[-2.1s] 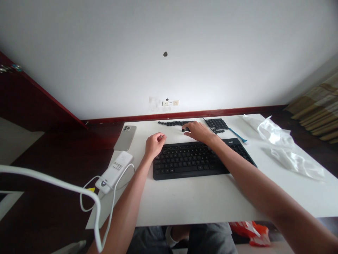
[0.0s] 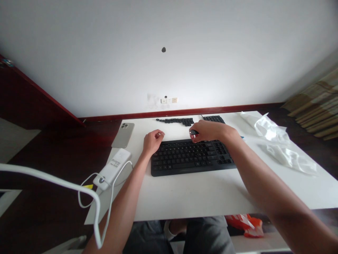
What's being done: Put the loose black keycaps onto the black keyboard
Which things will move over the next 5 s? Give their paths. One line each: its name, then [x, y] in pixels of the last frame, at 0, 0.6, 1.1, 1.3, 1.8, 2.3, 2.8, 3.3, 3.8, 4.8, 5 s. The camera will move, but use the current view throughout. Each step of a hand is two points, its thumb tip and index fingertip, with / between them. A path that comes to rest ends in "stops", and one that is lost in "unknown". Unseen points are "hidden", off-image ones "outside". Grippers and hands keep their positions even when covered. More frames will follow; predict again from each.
small black and silver keycap tool: [193, 132] [190, 144] [187, 142] [188, 140] [187, 137] [187, 137] [187, 137] [186, 137] [189, 137] [190, 140] [190, 141]
right hand: [196, 141]/[197, 140] [198, 152]/[195, 149] [190, 147]/[190, 146] [188, 144]/[192, 145] [188, 144]/[188, 145] [189, 148]/[188, 143] [193, 145]/[190, 143] [186, 144]/[189, 143] [193, 145]/[188, 143] [193, 147]/[191, 147] [192, 148]/[190, 148]

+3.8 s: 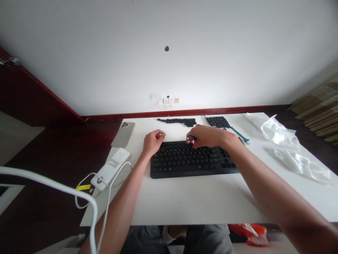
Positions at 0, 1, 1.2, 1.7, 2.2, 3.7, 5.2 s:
small black and silver keycap tool: [191, 138] [192, 142] [191, 142] [189, 145] [188, 143] [185, 144] [184, 130]
left hand: [164, 134]/[164, 138] [164, 135]/[165, 137] [164, 135]/[165, 137] [164, 134]/[165, 138] [164, 134]/[165, 138] [171, 165]/[174, 154] [173, 172]/[175, 158]
right hand: [195, 147]/[190, 145] [195, 149]/[193, 149] [194, 150]/[191, 150] [193, 149]/[195, 151] [194, 150]/[194, 152] [196, 150]/[191, 151] [186, 130]/[181, 129]

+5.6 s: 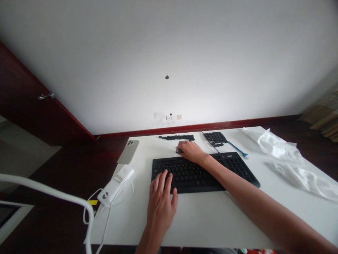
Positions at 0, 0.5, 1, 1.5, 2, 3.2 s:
small black and silver keycap tool: [179, 151] [178, 152] [201, 162] [201, 166] [198, 165] [201, 177]
right hand: [180, 151]/[179, 152] [178, 153]/[176, 152] [198, 164]/[194, 161] [197, 169]/[194, 166] [196, 168]/[193, 167] [204, 180]/[193, 168]

